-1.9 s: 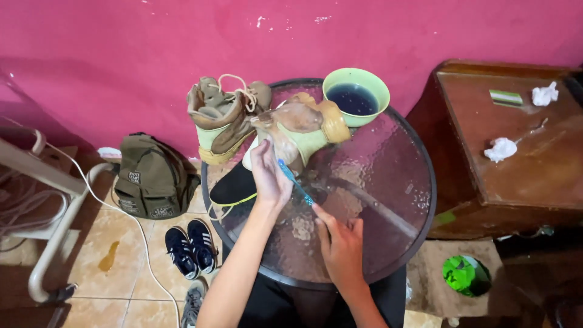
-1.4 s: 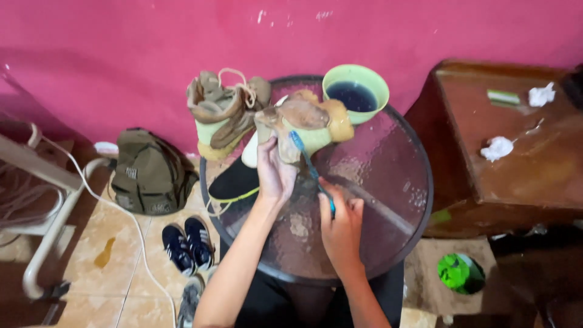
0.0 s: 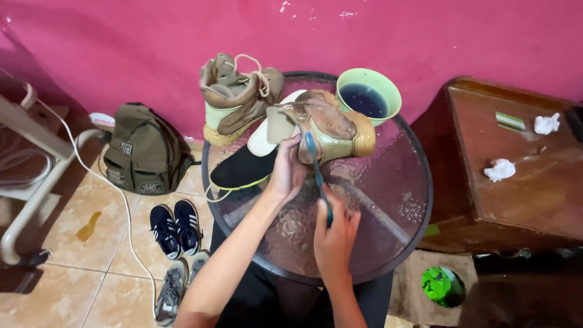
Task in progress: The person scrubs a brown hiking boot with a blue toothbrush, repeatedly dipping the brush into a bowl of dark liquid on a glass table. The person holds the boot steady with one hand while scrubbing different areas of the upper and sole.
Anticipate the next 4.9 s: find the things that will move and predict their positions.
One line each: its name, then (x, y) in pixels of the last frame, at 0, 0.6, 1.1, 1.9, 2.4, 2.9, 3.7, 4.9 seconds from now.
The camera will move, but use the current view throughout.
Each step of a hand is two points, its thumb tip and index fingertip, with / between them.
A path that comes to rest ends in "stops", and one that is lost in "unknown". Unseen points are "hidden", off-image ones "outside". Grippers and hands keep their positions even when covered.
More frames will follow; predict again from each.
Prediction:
blue toothbrush: (318, 175) (314, 193) (311, 183) (322, 185) (329, 186) (326, 178) (317, 196) (332, 183)
left hand: (299, 139)/(312, 116) (297, 136)/(308, 119) (293, 134)/(298, 128) (289, 134)/(300, 118) (306, 141)/(314, 119) (304, 142)/(313, 121) (295, 138)/(306, 126) (307, 142)/(320, 118)
right hand: (321, 204)/(322, 189) (319, 222)/(319, 208) (322, 209)/(319, 196) (327, 217)/(326, 199) (331, 214)/(332, 198) (329, 205)/(329, 190) (326, 227)/(325, 208) (335, 208)/(335, 191)

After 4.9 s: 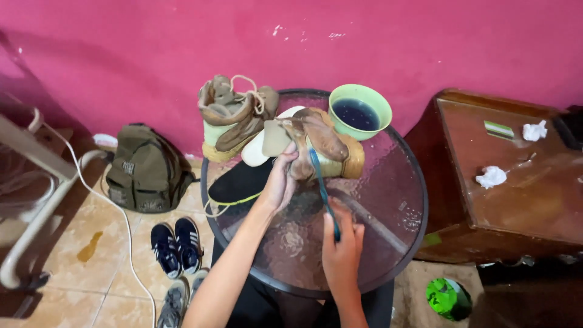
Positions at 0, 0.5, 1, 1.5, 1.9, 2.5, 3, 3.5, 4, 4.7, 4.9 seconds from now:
unlaced brown hiking boot: (317, 146) (317, 154) (319, 157) (299, 160) (295, 161) (302, 183) (307, 182) (317, 173) (315, 179) (310, 167) (315, 173)
blue toothbrush: (324, 193) (322, 193) (323, 210) (373, 133) (381, 122) (378, 129) (374, 128) (381, 127) (394, 136) (362, 190) (365, 194)
left hand: (298, 154)/(311, 131) (302, 159)/(311, 138) (295, 160)/(304, 150) (280, 171)/(286, 154) (273, 175)/(280, 157) (271, 183)/(268, 190) (295, 180)/(273, 158) (304, 186)/(303, 172) (310, 196)/(299, 189) (310, 182)/(299, 178) (314, 199)/(302, 196)
right hand: (328, 218)/(328, 201) (325, 218)/(323, 206) (329, 240)/(330, 224) (381, 151)/(386, 146) (384, 135)/(388, 131) (382, 134)/(385, 132) (380, 131)/(379, 128) (387, 132)/(385, 129) (408, 149)/(405, 142) (373, 211)/(373, 201) (381, 220)/(379, 209)

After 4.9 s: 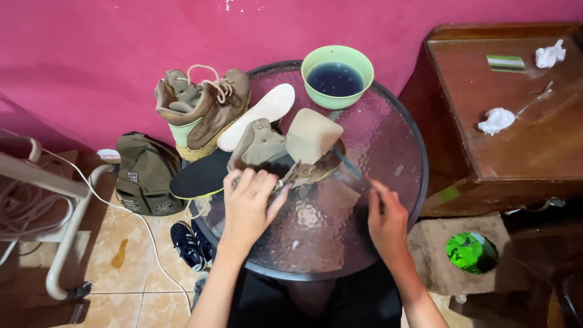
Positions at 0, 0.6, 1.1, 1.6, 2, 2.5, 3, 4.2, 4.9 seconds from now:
unlaced brown hiking boot: (285, 159) (287, 170) (292, 165) (290, 180) (288, 163) (295, 154) (292, 156) (303, 146) (268, 142)
blue toothbrush: (353, 169) (349, 180) (348, 178) (343, 187) (341, 184) (388, 171) (381, 144) (375, 90) (320, 139)
left hand: (289, 187)/(276, 187) (322, 152)/(352, 114) (298, 197)/(287, 179) (291, 217)/(301, 224) (297, 192)/(287, 191) (295, 106)/(276, 109) (274, 122)/(258, 107) (285, 177)/(279, 141) (275, 175)/(252, 136)
right hand: (373, 195)/(369, 183) (373, 204)/(370, 191) (369, 201)/(365, 190) (371, 220)/(367, 202) (364, 216)/(361, 197) (407, 202)/(402, 184) (404, 170)/(399, 154) (391, 106)/(384, 95) (348, 156)/(339, 145)

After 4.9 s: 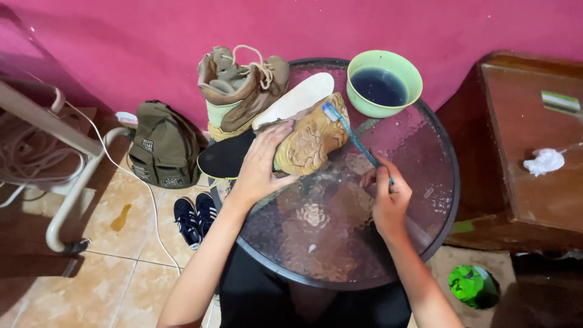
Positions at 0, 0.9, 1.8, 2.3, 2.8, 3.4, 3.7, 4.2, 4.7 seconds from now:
unlaced brown hiking boot: (308, 138) (305, 142) (305, 146) (304, 145) (310, 148) stops
blue toothbrush: (358, 144) (347, 157) (361, 177) (348, 190) (335, 193) (342, 207) (340, 203) (350, 197) (361, 189)
left hand: (308, 173)/(293, 129) (311, 183)/(305, 139) (304, 196)/(299, 159) (300, 193)/(286, 151) (294, 206)/(292, 148) (291, 208)/(292, 153) (291, 207)/(296, 153) stops
right hand: (385, 168)/(377, 154) (364, 179)/(358, 166) (383, 193)/(377, 183) (379, 206)/(366, 195) (367, 211)/(355, 198) (370, 220)/(358, 209) (372, 217)/(359, 208) (380, 209)/(367, 200) (392, 209)/(381, 194)

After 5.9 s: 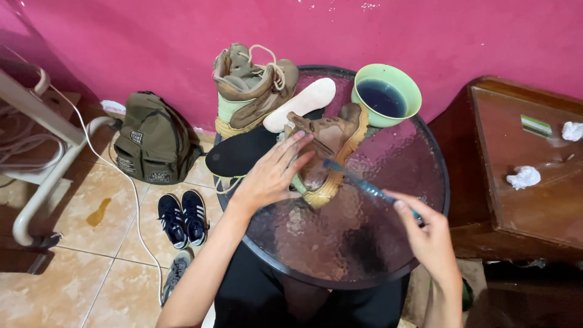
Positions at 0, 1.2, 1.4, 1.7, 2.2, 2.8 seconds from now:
blue toothbrush: (369, 188) (354, 179) (361, 168) (359, 180) (364, 185) (383, 155)
left hand: (300, 206)/(311, 151) (313, 206)/(317, 151) (314, 206)/(318, 149) (314, 205)/(316, 146) (316, 203)/(315, 147) (319, 200)/(319, 150)
right hand: (397, 203)/(385, 193) (376, 183)/(373, 177) (385, 178)/(381, 173) (384, 186)/(381, 180) (390, 181)/(383, 183) (407, 168)/(402, 165)

